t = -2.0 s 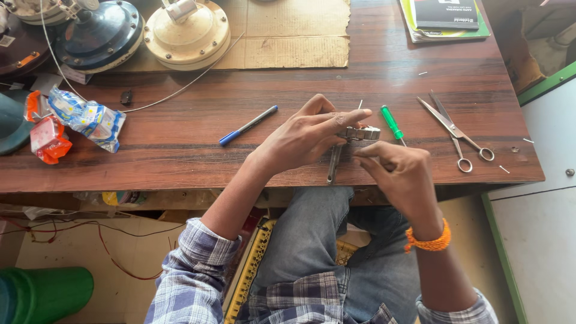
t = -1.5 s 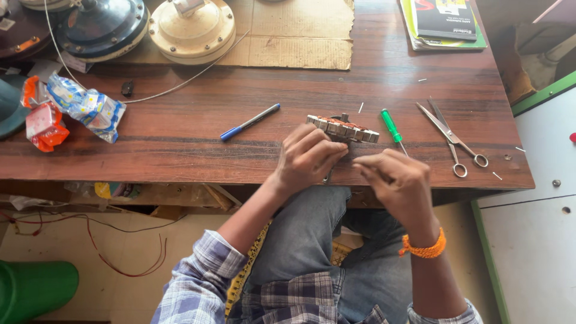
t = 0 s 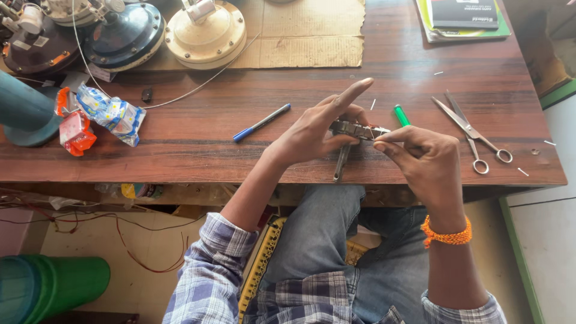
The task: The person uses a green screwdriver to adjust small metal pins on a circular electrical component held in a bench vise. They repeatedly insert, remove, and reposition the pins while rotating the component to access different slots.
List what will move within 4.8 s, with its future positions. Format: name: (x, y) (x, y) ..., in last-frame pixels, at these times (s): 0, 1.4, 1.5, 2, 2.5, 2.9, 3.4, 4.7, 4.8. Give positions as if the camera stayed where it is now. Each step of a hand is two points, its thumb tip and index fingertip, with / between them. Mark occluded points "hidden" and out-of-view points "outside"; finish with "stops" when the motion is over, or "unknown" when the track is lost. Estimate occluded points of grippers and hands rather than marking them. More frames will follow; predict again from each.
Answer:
circular fan stator with copper windings and shaft: (356, 131) (362, 140) (365, 135) (361, 128) (365, 132) stops
left hand: (356, 144)/(365, 79) (364, 153)/(389, 129) (365, 156)/(375, 146) (358, 144)/(355, 147) (359, 142)/(354, 139) (366, 148)/(388, 101) (362, 150)/(384, 136) (358, 144)/(359, 149) (361, 147)/(362, 150)
right hand: (379, 143)/(382, 139) (368, 160)/(365, 148) (373, 165)/(371, 154) (375, 123)/(377, 117) (388, 119)/(389, 115) (396, 138)/(398, 136) (363, 164)/(363, 158) (380, 111)/(382, 108) (382, 111)/(386, 108)

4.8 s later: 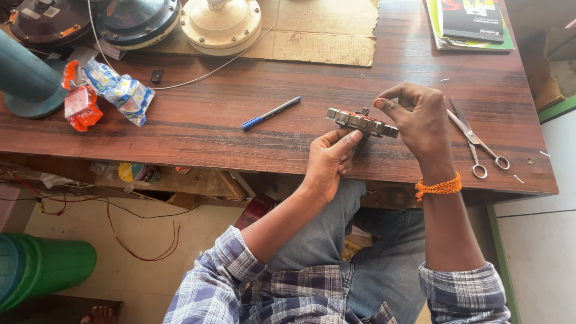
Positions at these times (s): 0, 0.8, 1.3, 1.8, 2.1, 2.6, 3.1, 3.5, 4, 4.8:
circular fan stator with copper windings and shaft: (363, 123) (369, 124) (363, 124) (360, 123) (361, 123) (367, 126) (366, 124) (365, 126) (370, 127) (378, 110)
left hand: (357, 134)/(357, 138) (361, 135)/(381, 87) (359, 152)/(361, 143) (355, 137)/(350, 143) (350, 133)/(352, 137) (361, 138)/(385, 97) (360, 136)/(378, 90) (360, 137)/(377, 92) (364, 136)/(377, 103) (376, 140)/(393, 123)
right hand: (379, 101)/(383, 99) (384, 140)/(384, 136) (367, 155)/(367, 150) (370, 114)/(372, 110) (379, 109)/(380, 105) (407, 126)/(408, 124) (387, 142)/(381, 135) (373, 146)/(369, 140) (359, 159)/(358, 155) (368, 171)/(369, 160)

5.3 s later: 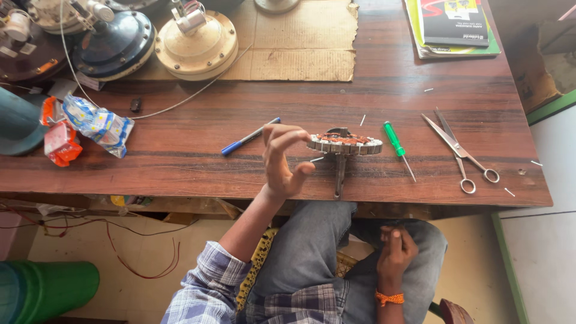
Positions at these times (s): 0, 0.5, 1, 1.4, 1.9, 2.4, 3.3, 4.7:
left hand: (315, 167)/(304, 133) (356, 180)/(353, 145) (358, 169)/(357, 133) (362, 170)/(360, 132) (359, 159)/(361, 128) (301, 158)/(291, 126) (295, 169)/(290, 131) (301, 131)/(275, 110)
right hand: (398, 224)/(386, 223) (370, 212)/(361, 217) (354, 222)/(349, 222) (353, 222)/(348, 222) (348, 220)/(344, 219) (347, 223)/(343, 221) (360, 233)/(362, 231) (339, 222)/(336, 214)

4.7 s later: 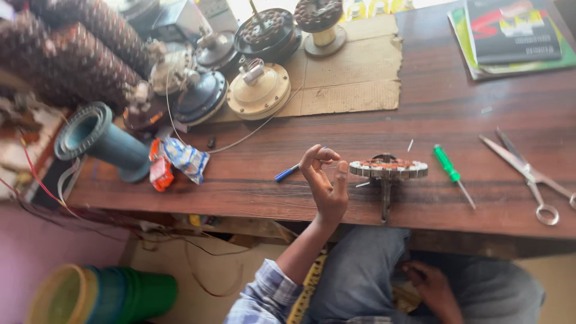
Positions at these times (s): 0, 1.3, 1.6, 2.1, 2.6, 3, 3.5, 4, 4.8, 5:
left hand: (343, 164)/(317, 147) (310, 191)/(304, 158) (363, 198)/(349, 171) (362, 189)/(366, 151) (360, 169)/(385, 141) (364, 173)/(364, 120) (345, 160)/(343, 136) (335, 180)/(341, 151) (348, 181)/(360, 171) (356, 190)/(374, 184)
right hand: (392, 256)/(390, 248) (382, 264)/(383, 255) (415, 254)/(412, 245) (409, 272)/(406, 265) (422, 257)/(417, 252) (399, 257)/(395, 255) (401, 258)/(397, 252) (387, 186)/(396, 177) (378, 197)/(384, 186) (375, 197)/(377, 184)

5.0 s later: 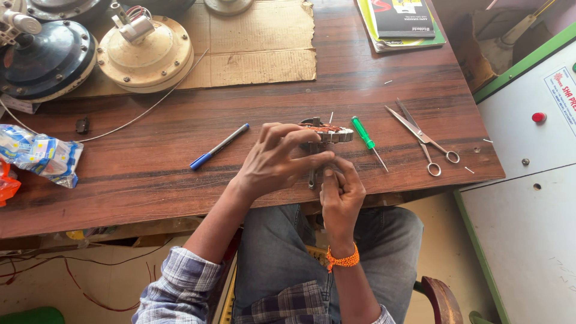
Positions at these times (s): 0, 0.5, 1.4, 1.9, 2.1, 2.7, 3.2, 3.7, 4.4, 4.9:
circular fan stator with copper windings and shaft: (318, 134) (315, 139) (312, 141) (322, 144) (322, 144) (313, 143) (310, 143) (317, 144) (315, 142) (311, 144)
left hand: (310, 166)/(330, 157) (314, 166)/(319, 159) (316, 152)/(309, 147) (326, 155)/(321, 109) (325, 152)/(323, 119) (317, 158)/(309, 160) (313, 152)/(306, 150) (321, 156)/(322, 106) (323, 163)/(318, 160) (314, 155)/(309, 163)
right hand: (326, 171)/(327, 158) (350, 182)/(350, 169) (329, 117)/(333, 114) (350, 156)/(354, 153) (336, 160)/(335, 158) (333, 153)/(336, 150) (332, 116)/(336, 113) (345, 150)/(348, 146) (358, 186)/(359, 184) (326, 135)/(329, 134)

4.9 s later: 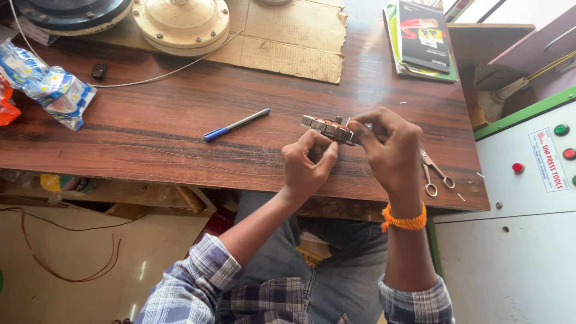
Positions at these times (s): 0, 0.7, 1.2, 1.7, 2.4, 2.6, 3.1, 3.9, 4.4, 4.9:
left hand: (334, 142)/(327, 148) (344, 146)/(365, 103) (342, 150)/(367, 104) (342, 148)/(358, 117) (339, 156)/(347, 154) (336, 159)/(344, 156) (331, 146)/(327, 151) (341, 152)/(341, 129) (343, 152)/(363, 93) (340, 150)/(365, 115)
right hand: (353, 123)/(356, 123) (370, 128)/(372, 127) (360, 142)/(362, 139) (348, 150)/(350, 148) (357, 168)/(359, 168) (358, 170)/(359, 169) (356, 134)/(358, 131) (362, 119)/(367, 119) (371, 141)/(371, 139) (348, 150)/(347, 145)

